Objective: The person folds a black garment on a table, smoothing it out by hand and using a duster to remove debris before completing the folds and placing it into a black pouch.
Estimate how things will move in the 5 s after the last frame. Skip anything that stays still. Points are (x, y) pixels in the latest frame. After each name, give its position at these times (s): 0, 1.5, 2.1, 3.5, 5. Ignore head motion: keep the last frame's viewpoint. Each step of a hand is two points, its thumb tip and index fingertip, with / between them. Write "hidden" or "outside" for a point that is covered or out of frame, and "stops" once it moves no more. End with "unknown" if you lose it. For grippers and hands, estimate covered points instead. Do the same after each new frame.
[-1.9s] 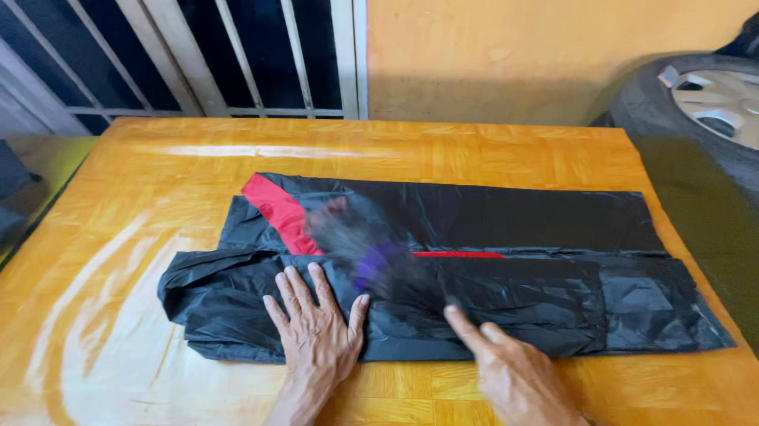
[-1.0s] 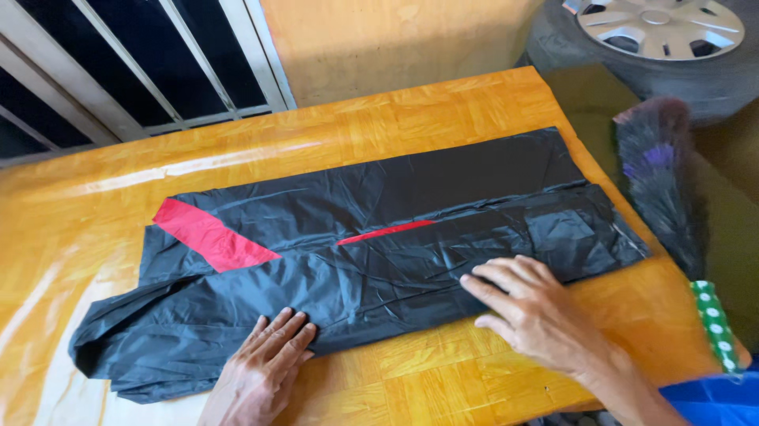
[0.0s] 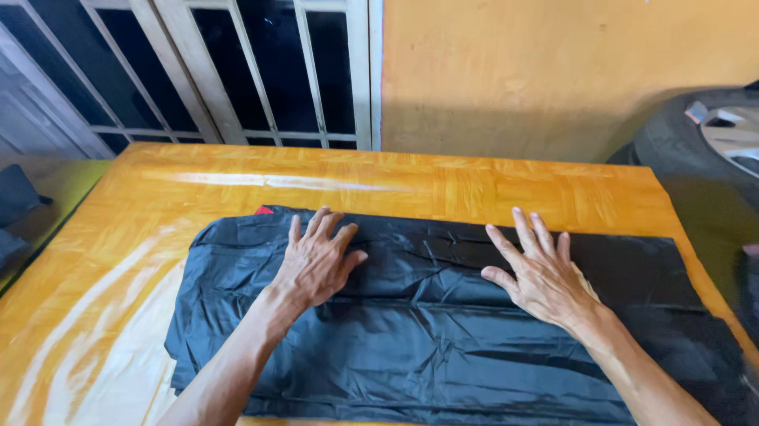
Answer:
black garment with red trim: (445, 317) (441, 327) (446, 317) (438, 303) (467, 311)
left hand: (364, 261)/(356, 235) (308, 249)/(312, 246) (341, 248)/(335, 234) (301, 284)/(279, 248) unknown
right hand: (489, 276)/(491, 234) (558, 295)/(551, 296) (503, 253)/(510, 249) (493, 259)/(492, 235) (504, 273)/(522, 240)

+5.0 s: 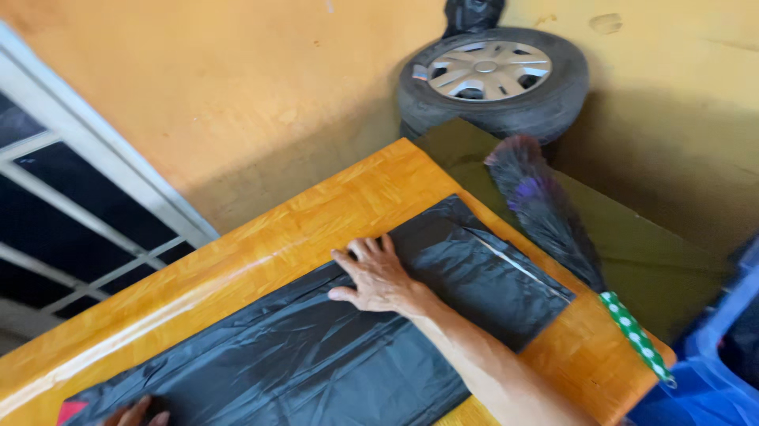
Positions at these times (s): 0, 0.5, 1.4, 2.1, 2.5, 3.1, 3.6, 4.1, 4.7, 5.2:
black garment with red trim: (332, 349) (333, 379) (286, 410) (281, 407) (283, 424) stops
feather duster with green handle: (557, 231) (557, 231) (557, 231) (557, 231) (548, 226) (412, 308) (441, 380) (358, 385) outside outside
right hand: (335, 299)/(335, 260) (377, 304)/(368, 276) (404, 396)/(393, 396) (342, 389)/(333, 340) (617, 295)/(613, 267) (512, 375)/(474, 332) outside/(533, 405) outside/(447, 391) outside outside

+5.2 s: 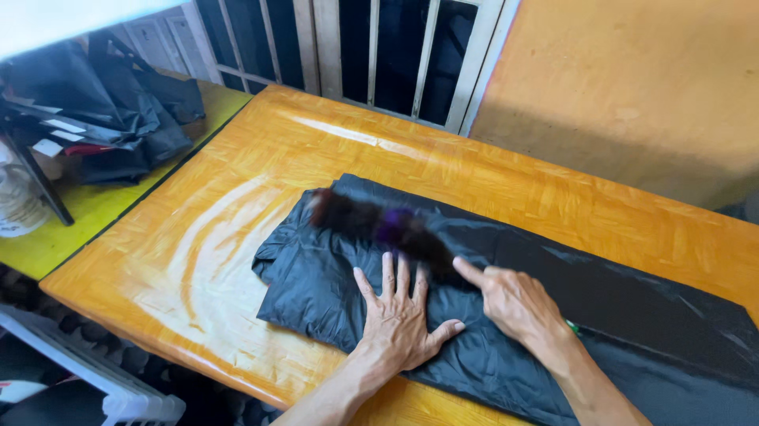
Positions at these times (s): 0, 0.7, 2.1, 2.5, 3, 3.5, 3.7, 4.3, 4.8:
black garment with red trim: (504, 302) (504, 302) (504, 302) (510, 303) (497, 287) (522, 292) (515, 290) (544, 292) (509, 305)
feather duster with green handle: (415, 240) (424, 242) outside stops
left hand: (465, 329)/(424, 272) (453, 354)/(418, 281) (459, 273)/(442, 227) (492, 295)/(493, 245) (498, 299)/(493, 246) (498, 312)/(493, 244) (498, 311)/(492, 243) (498, 312)/(495, 242) (505, 315)/(498, 244)
right hand: (489, 299)/(454, 269) (486, 306)/(470, 282) unknown

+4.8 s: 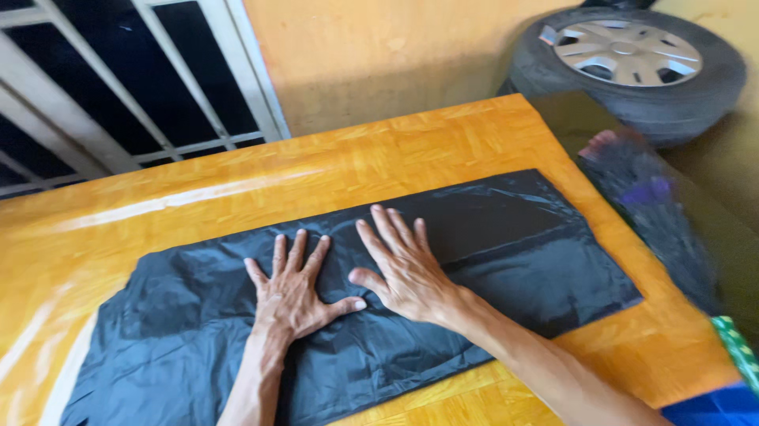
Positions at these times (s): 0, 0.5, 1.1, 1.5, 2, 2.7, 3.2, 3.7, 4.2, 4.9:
black garment with red trim: (362, 302) (378, 304) (378, 299) (359, 305) (362, 300) (375, 303) (372, 306) (384, 297) (382, 325) (392, 314)
left hand: (368, 310)/(332, 246) (295, 258)/(258, 240) (223, 249)/(166, 251) (321, 298)/(269, 276) (218, 310)/(180, 304) (200, 378)/(151, 358) (233, 409)/(214, 381) outside/(277, 376) (255, 413)/(267, 396) (272, 291)/(275, 262)
right hand: (360, 282)/(370, 231) (327, 260)/(333, 231) (311, 272)/(331, 231) (314, 277)/(330, 232) (311, 272)/(330, 229) (319, 278)/(332, 229) (389, 414)/(354, 345) (406, 330)/(391, 326) (440, 347)/(429, 336) (397, 252)/(393, 246)

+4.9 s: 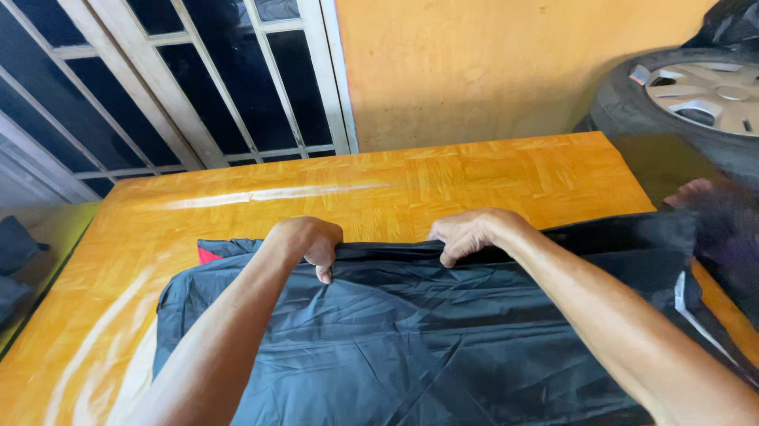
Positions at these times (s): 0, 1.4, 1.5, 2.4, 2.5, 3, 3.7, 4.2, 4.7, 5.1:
black garment with red trim: (433, 331) (425, 314) (409, 310) (421, 313) (423, 313) (423, 317) (424, 315) (418, 310) (422, 314) (428, 312)
left hand: (324, 290)/(329, 264) (406, 309)/(392, 268) (406, 308)/(392, 268) (318, 283)/(307, 250) (318, 282)/(308, 250) (325, 277)/(313, 244) (322, 270)/(309, 240) (393, 365)/(374, 308) (309, 366)/(274, 322) (315, 368)/(276, 320)
right hand: (445, 272)/(441, 266) (502, 277)/(526, 239) (451, 296)/(462, 249) (406, 294)/(411, 260) (406, 293)/(412, 259) (410, 288)/(417, 254) (410, 282)/(418, 245) (411, 288)/(415, 246) (409, 283)/(413, 248) (391, 277)/(407, 247)

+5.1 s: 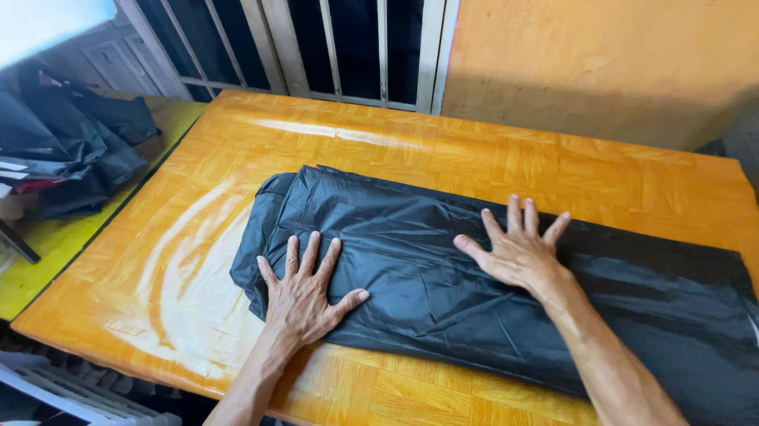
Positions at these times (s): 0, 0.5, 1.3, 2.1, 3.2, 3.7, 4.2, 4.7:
black garment with red trim: (486, 284) (485, 291) (477, 285) (457, 280) (436, 272) (436, 276) (436, 273) (460, 279)
left hand: (366, 299)/(339, 247) (393, 248)/(368, 209) (391, 243)/(371, 201) (269, 271)/(262, 263) (262, 306)/(247, 265) (252, 313)/(247, 284) (261, 299)/(245, 289) (357, 249)/(356, 215)
right hand: (458, 241)/(479, 217) (395, 238)/(415, 211) (396, 228)/(409, 207) (362, 253)/(387, 220) (355, 262)/(387, 223) stops

